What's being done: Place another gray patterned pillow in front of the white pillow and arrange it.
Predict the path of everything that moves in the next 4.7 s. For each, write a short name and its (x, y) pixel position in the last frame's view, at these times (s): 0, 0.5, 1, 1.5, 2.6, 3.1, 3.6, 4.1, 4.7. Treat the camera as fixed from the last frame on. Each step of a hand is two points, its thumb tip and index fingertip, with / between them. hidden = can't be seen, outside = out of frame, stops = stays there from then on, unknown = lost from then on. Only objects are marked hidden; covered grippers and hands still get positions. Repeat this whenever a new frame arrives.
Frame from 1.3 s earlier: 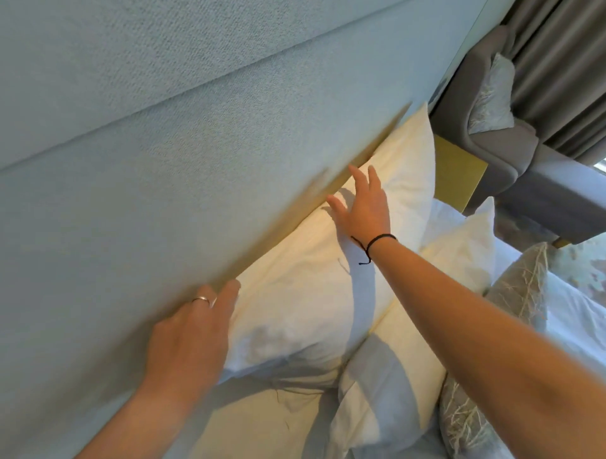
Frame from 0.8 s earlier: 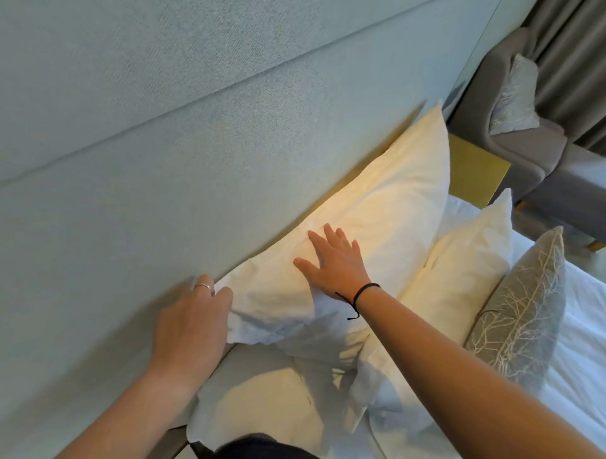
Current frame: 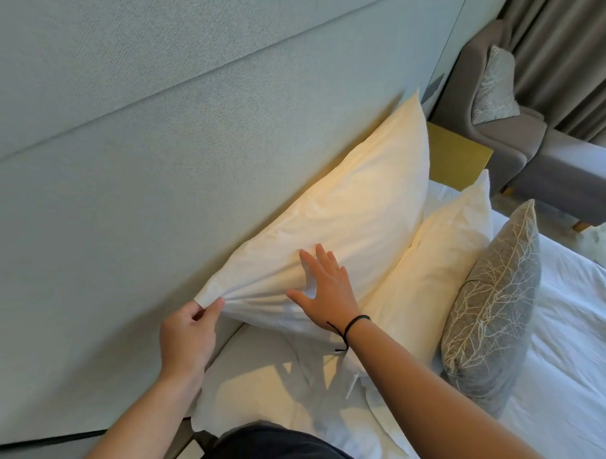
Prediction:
smaller white pillow: (426, 279) (426, 279) (439, 277) (461, 278) (411, 294) (415, 288) (418, 273) (414, 281) (409, 293)
left hand: (218, 297)/(216, 312) (303, 341)/(292, 366) (404, 302)/(381, 305) (417, 274)/(403, 284) (361, 308)/(350, 319) (381, 309)/(375, 323) (379, 303)/(375, 312) (365, 317)/(357, 330) (339, 328)/(324, 338)
right hand: (289, 288)/(302, 249) (370, 310)/(391, 284) (382, 352)/(403, 330) (380, 327)/(419, 319) (416, 260)/(410, 254) (442, 228)/(443, 225) (442, 178)/(453, 187) (423, 222)/(436, 197) (425, 286)/(430, 265)

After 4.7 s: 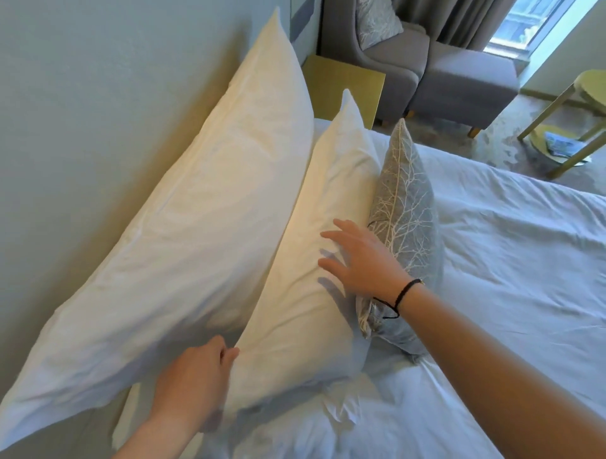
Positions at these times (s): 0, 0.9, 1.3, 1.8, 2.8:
smaller white pillow: (308, 270) (341, 219) (341, 219) (341, 219) (304, 269)
gray branch-patterned pillow: (405, 237) (395, 257) (368, 228) (378, 233) (390, 224)
left hand: (234, 344)/(216, 365) (376, 273)/(350, 286) (366, 235)/(330, 251) (311, 288)/(295, 266) (219, 384)/(201, 403)
right hand: (320, 258)/(322, 228) (412, 255)/(427, 252) (380, 221)/(386, 217) (408, 240)/(406, 242) (339, 273)/(387, 240)

